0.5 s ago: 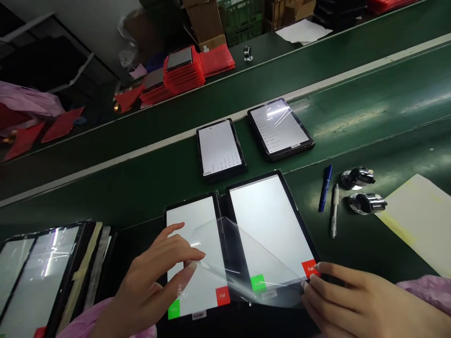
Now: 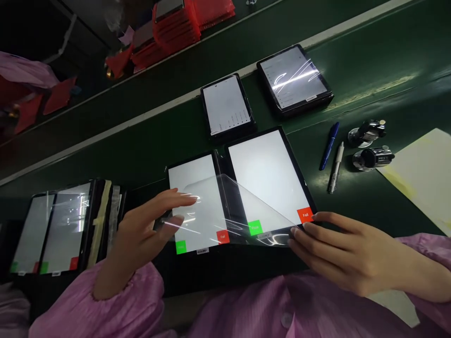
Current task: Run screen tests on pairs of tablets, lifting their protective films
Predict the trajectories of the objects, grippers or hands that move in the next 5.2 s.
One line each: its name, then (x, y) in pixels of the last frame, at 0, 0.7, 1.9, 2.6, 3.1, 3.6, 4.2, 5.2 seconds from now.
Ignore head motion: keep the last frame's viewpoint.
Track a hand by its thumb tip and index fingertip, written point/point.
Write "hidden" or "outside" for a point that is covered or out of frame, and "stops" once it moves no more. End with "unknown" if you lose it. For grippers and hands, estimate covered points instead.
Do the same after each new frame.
clear protective film with label: (224, 214) (258, 167) (246, 118) (268, 186) stops
clear protective film with label: (198, 203) (198, 203) (200, 200) (178, 220) (162, 235) (199, 191) (169, 136) (201, 204)
left hand: (182, 214)/(195, 205) (224, 146)/(231, 143) (190, 174)/(191, 178) unknown
right hand: (309, 251)/(293, 247) (270, 153)/(268, 159) (282, 103)/(286, 106) (239, 191)/(233, 180) (207, 260)/(207, 261) (190, 183)/(187, 190) (168, 126)/(175, 128) (242, 269)/(210, 259)

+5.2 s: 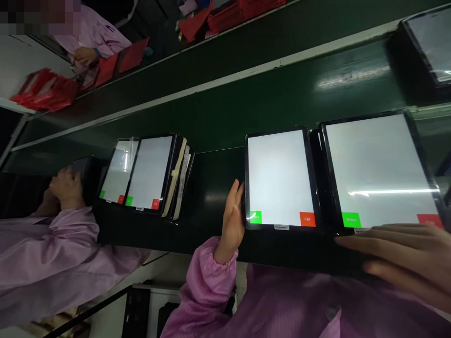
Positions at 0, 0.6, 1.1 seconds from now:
left hand: (236, 203)/(238, 178) (257, 189)/(241, 165) (241, 158)/(230, 143)
right hand: (362, 255)/(328, 233) (395, 216)/(375, 203) (433, 132)/(407, 116)

